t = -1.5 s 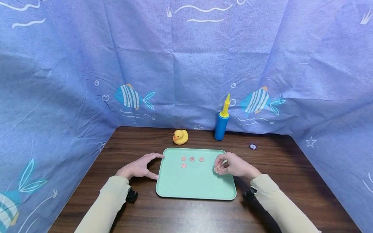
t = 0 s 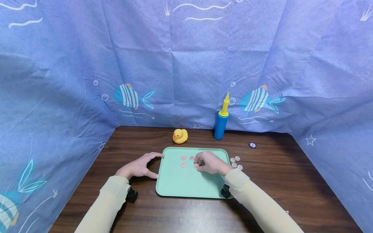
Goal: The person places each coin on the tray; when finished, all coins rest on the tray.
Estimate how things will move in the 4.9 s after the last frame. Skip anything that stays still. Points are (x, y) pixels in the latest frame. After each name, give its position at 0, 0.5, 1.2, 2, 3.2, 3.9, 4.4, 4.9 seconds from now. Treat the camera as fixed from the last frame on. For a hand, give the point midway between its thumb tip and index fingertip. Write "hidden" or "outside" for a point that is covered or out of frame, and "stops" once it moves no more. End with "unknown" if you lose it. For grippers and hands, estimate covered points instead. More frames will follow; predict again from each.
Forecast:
right hand: (196, 168) (193, 167) (191, 166) (218, 163) (240, 168) stops

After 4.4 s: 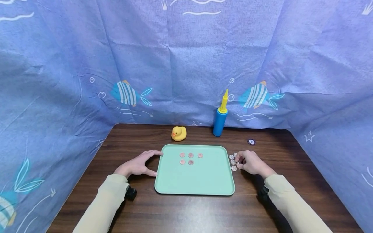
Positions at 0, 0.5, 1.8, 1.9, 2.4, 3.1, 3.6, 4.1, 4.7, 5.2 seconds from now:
silver coin: (238, 164) (238, 164) (238, 165) (238, 164) (234, 161) (217, 159) (208, 161) (205, 163) stops
right hand: (239, 165) (239, 165) (239, 166) (239, 165) (235, 162) (218, 162) (209, 163) (205, 165) stops

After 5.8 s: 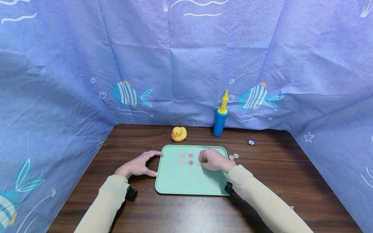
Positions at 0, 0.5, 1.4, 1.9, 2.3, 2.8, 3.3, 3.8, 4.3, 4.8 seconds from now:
right hand: (201, 164) (198, 164) (206, 162) (226, 159) (237, 158) stops

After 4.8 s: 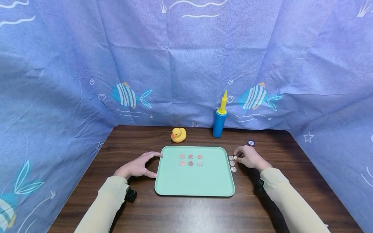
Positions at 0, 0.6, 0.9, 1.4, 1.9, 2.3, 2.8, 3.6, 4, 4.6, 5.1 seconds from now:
silver coin: (235, 157) (236, 158) (236, 158) (238, 160) (237, 160) (231, 158) (216, 160) (193, 169) (187, 171) (185, 171) (183, 172)
right hand: (236, 158) (237, 159) (237, 159) (239, 161) (238, 161) (230, 159) (216, 161) (193, 170) (187, 172) (185, 173) (183, 173)

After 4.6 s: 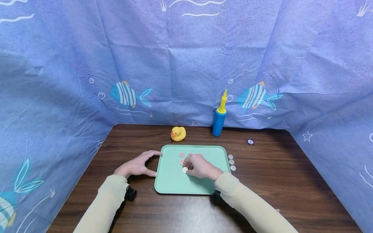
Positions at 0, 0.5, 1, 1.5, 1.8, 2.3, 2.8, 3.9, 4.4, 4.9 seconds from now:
right hand: (185, 172) (183, 172) (181, 172) (191, 168) (203, 164) (226, 160) (232, 167) (236, 167) stops

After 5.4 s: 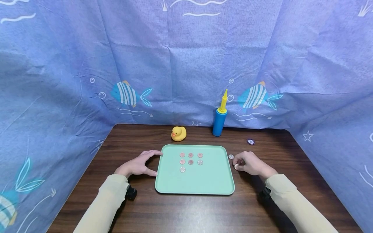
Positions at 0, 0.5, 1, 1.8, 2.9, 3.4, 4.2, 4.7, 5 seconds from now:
silver coin: (236, 166) (236, 165) (228, 162) (200, 168) (192, 171) stops
right hand: (237, 168) (236, 167) (228, 163) (201, 170) (191, 172) (190, 171) (210, 168) (227, 162) (233, 159)

